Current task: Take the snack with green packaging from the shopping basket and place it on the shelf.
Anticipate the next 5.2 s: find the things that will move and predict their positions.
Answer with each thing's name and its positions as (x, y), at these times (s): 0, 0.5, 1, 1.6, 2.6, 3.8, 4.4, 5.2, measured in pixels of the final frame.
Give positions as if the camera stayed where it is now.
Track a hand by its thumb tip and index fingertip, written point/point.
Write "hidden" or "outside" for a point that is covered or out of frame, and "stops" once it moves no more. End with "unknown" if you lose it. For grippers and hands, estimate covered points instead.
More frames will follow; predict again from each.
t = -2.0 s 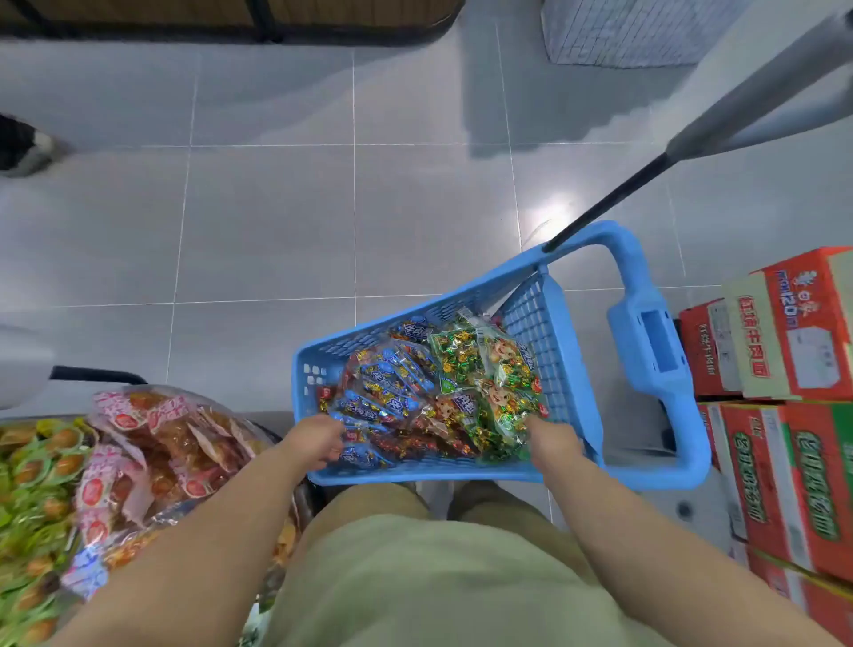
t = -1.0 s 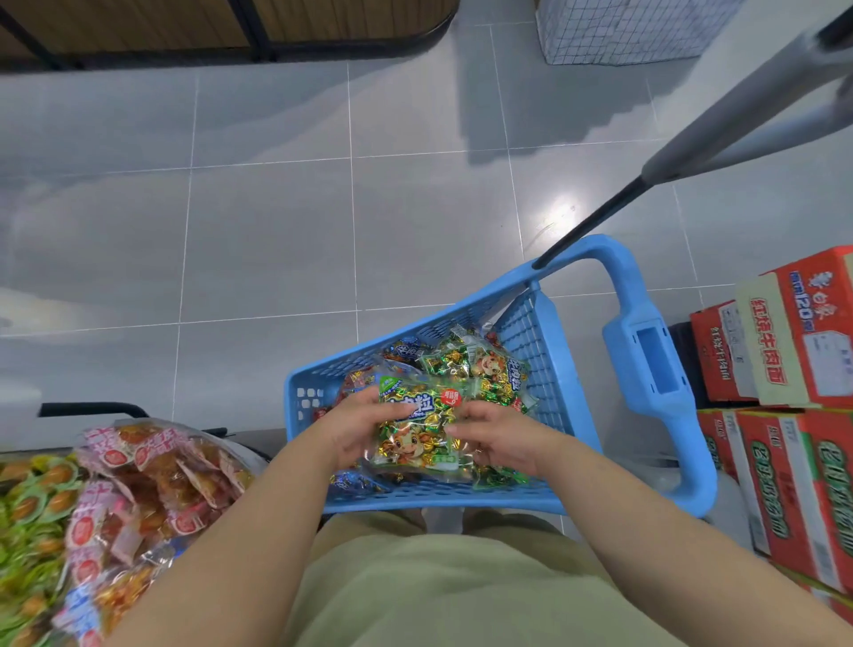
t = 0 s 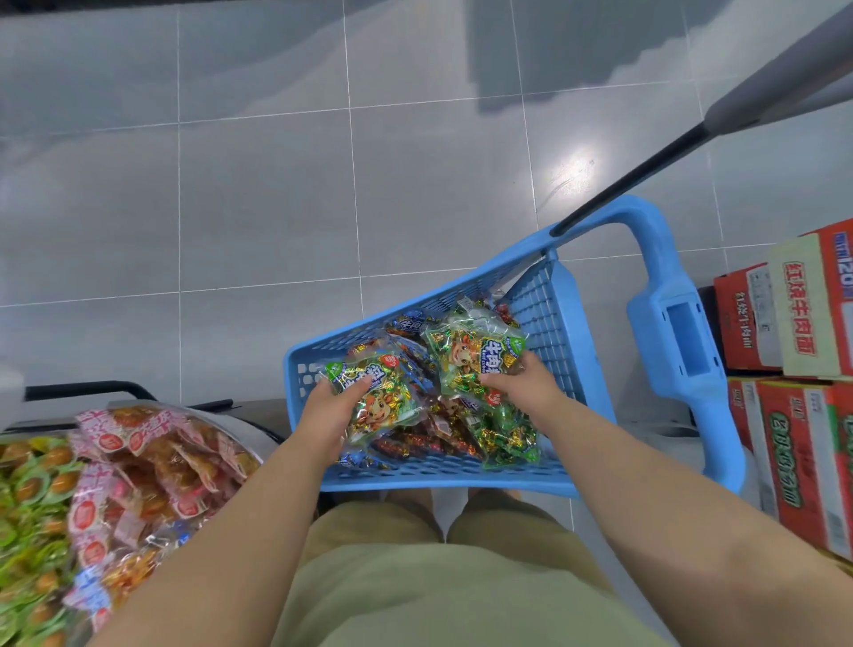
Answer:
green snack packet: (475, 355) (402, 396) (376, 407) (349, 406) outside outside outside outside
green snack packet: (458, 344) (458, 344) (466, 341) (462, 357) outside outside outside outside
left hand: (371, 369)/(353, 371) (400, 386)/(398, 373) (377, 389)/(367, 390) (342, 393)/(340, 395) outside outside outside unknown
right hand: (476, 375)/(513, 354) (413, 411)/(420, 395) (472, 355)/(507, 345) (464, 370)/(494, 339) outside outside outside outside

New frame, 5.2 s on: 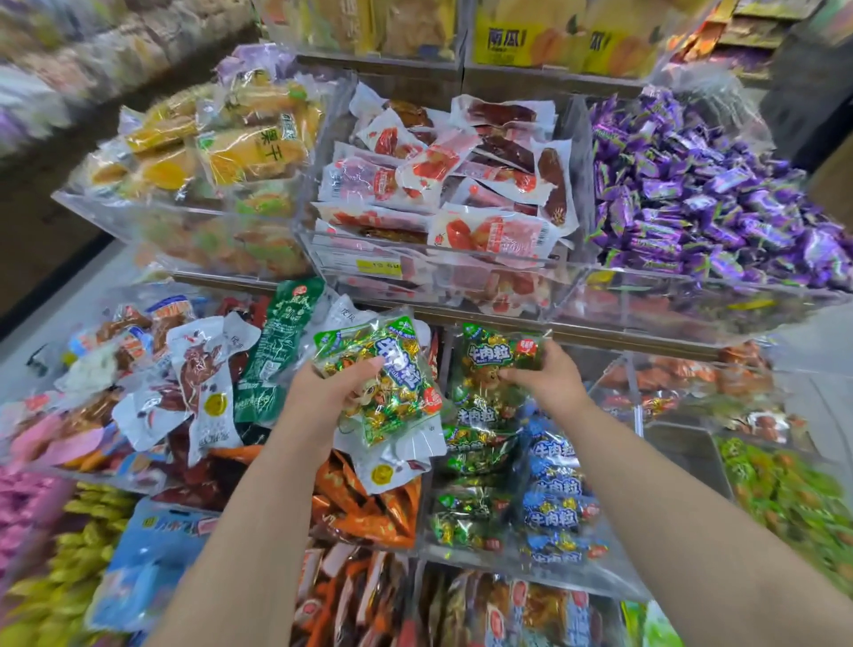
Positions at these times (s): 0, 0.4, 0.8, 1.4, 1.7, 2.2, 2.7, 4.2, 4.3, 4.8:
green snack packet: hidden hidden hidden hidden (398, 371) (370, 369) (391, 375) (482, 393) (480, 388) (489, 403)
green snack packet: (381, 375) (383, 378) (385, 376) (426, 365) (506, 354) (490, 371) stops
left hand: (387, 359)/(353, 361) (387, 361)/(346, 356) (396, 359)/(366, 351) (440, 351)/(395, 341) (396, 338)/(351, 341) (357, 342)/(310, 353) (385, 359)/(362, 361) (416, 397)/(414, 384) (415, 396)/(415, 385) (414, 415)/(417, 408)
right hand: (496, 372)/(528, 342) (494, 361)/(522, 344) (485, 363)/(525, 358) (454, 391)/(457, 403) (529, 370)/(536, 367) (504, 376)/(517, 365) (481, 384)/(540, 355) (458, 412)/(525, 345) (457, 399)/(526, 340) (472, 431)/(542, 373)

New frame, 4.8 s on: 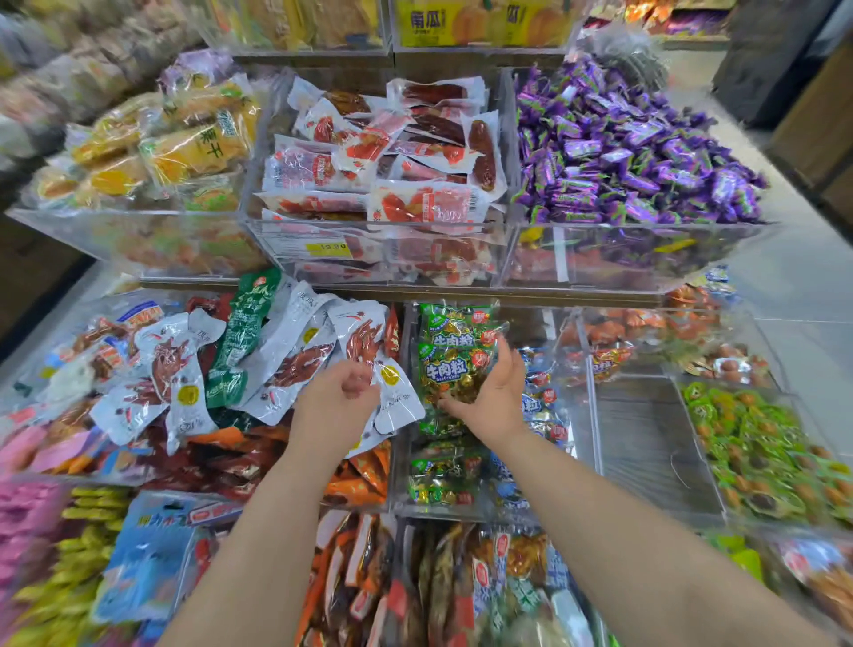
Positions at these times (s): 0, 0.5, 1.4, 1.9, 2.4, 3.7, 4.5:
left hand: (374, 383)/(376, 375) (406, 412)/(406, 384) (566, 578)/(573, 602) outside outside outside outside
right hand: (438, 396)/(499, 335) (466, 418)/(504, 369) outside/(630, 635) outside outside outside outside

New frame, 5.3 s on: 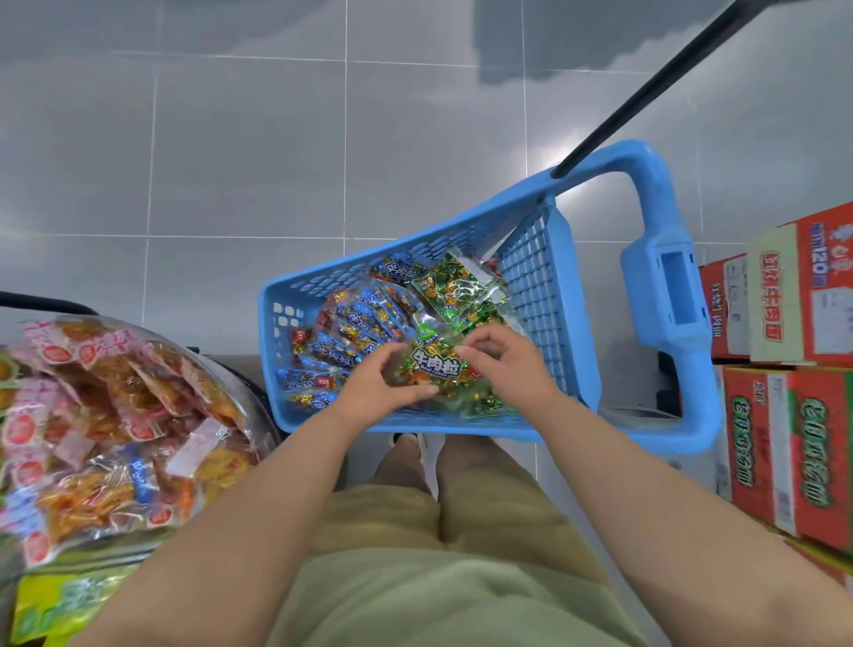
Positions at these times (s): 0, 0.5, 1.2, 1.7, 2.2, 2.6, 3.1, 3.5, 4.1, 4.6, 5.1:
green snack packet: (439, 362) (393, 377) (376, 367) hidden hidden hidden hidden hidden hidden hidden hidden
green snack packet: (482, 335) (476, 336) (458, 370) (387, 342) (379, 352) (351, 329) (313, 328) (235, 375) (185, 509) outside outside
green snack packet: (460, 288) (460, 288) (460, 288) (454, 286) (456, 294) (459, 284) (355, 278) (282, 317) (225, 424) outside outside
left hand: (434, 390)/(414, 347) (391, 352)/(350, 345) (371, 331)/(341, 344) (397, 325)/(374, 325) (380, 328)/(353, 330) (357, 318)/(338, 313) (275, 285)/(315, 307) (225, 327)/(270, 329) (165, 490)/(143, 472) outside outside
right hand: (453, 351)/(460, 350) (491, 338)/(514, 322) (466, 372)/(466, 362) (449, 290)/(454, 289) (463, 305)/(485, 292) (474, 279)/(485, 269) (368, 309)/(349, 286) (325, 377)/(305, 398) (192, 451)/(204, 413) outside outside

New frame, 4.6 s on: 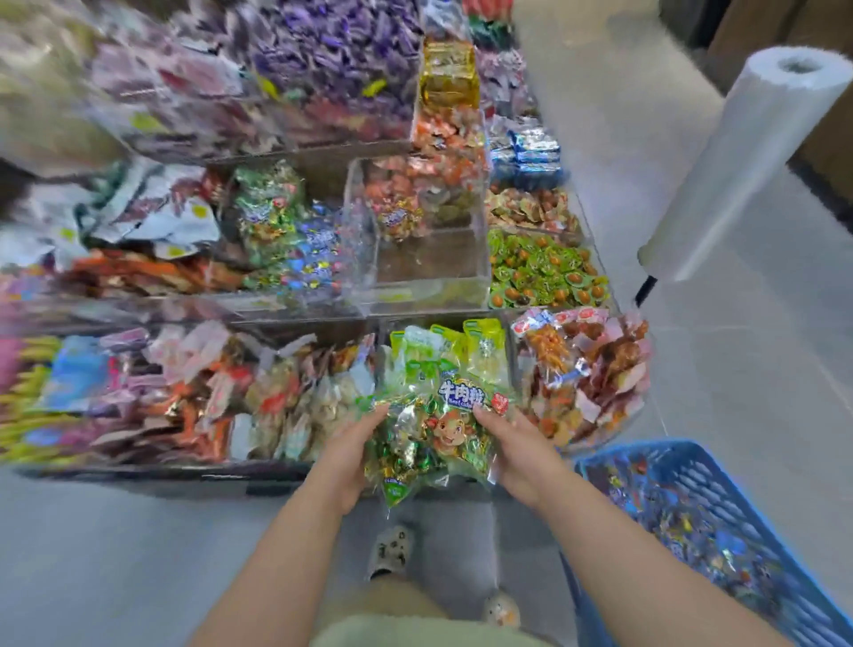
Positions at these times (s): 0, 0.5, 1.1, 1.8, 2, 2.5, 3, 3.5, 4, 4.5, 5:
green snack packet: (400, 447) (218, 406) (139, 298) (140, 243) (140, 239) (141, 227) (150, 235) (151, 230) (154, 231) (186, 211) (209, 170)
green snack packet: (461, 420) (293, 360) (267, 290) (260, 217) (257, 218) (259, 202) (256, 205) (253, 212) (254, 201) stops
left hand: (397, 398)/(392, 402) (197, 393)/(208, 386) (113, 279)/(135, 290) (112, 227)/(124, 227) (121, 227)/(128, 226) (113, 210)/(134, 221) (133, 226)/(138, 224) (131, 218)/(137, 221) (130, 211)/(148, 223) (140, 173)/(150, 197) (149, 188)/(154, 206)
right hand: (467, 413)/(466, 404) (299, 359)/(319, 361) (263, 284)/(308, 290) (255, 236)/(300, 211) (249, 241)/(309, 199) (251, 223)/(303, 182) (243, 220)/(301, 172) (247, 234)/(290, 176) (259, 210)/(276, 186) (181, 222)/(216, 225) (213, 189)/(210, 151)

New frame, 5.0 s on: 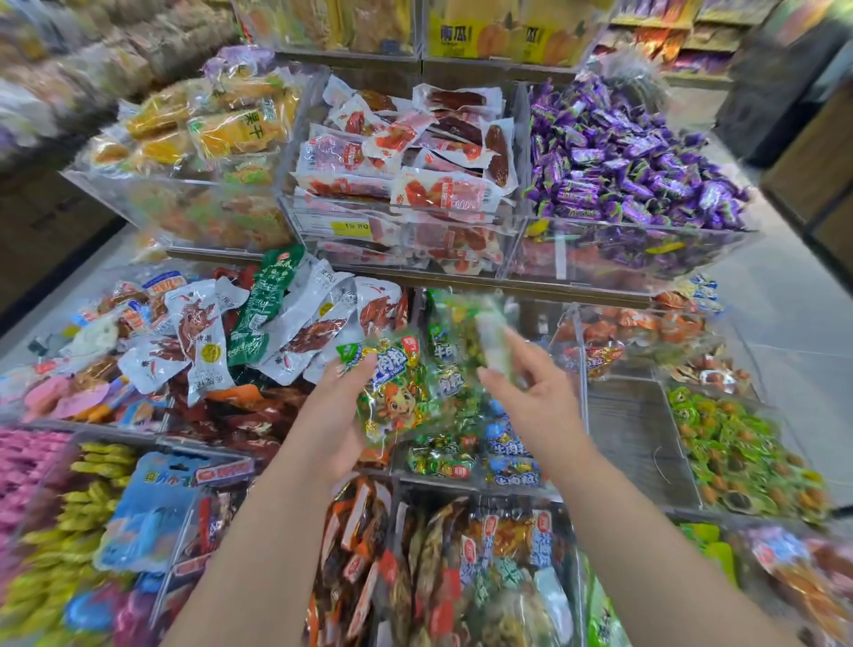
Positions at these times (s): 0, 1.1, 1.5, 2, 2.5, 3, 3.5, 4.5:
green snack packet: (391, 386) (352, 389) (359, 386) (362, 385) (370, 382) (436, 404) (448, 407) (460, 406)
green snack packet: (469, 341) (449, 399) (445, 368) (453, 380) (449, 382) (455, 376) (461, 369) (461, 369)
left hand: (379, 352)/(344, 348) (356, 366)/(314, 345) (367, 358)/(317, 345) (376, 370)/(352, 349) (383, 368)/(358, 347) (438, 397)/(439, 381) (406, 419)/(396, 367) (452, 404)/(450, 330)
right hand: (476, 372)/(483, 321) (423, 409)/(490, 353) (425, 378)/(478, 316) (446, 392)/(503, 310) (443, 389)/(503, 313) (445, 420)/(449, 381) (433, 424)/(488, 376) (480, 325)/(503, 316)

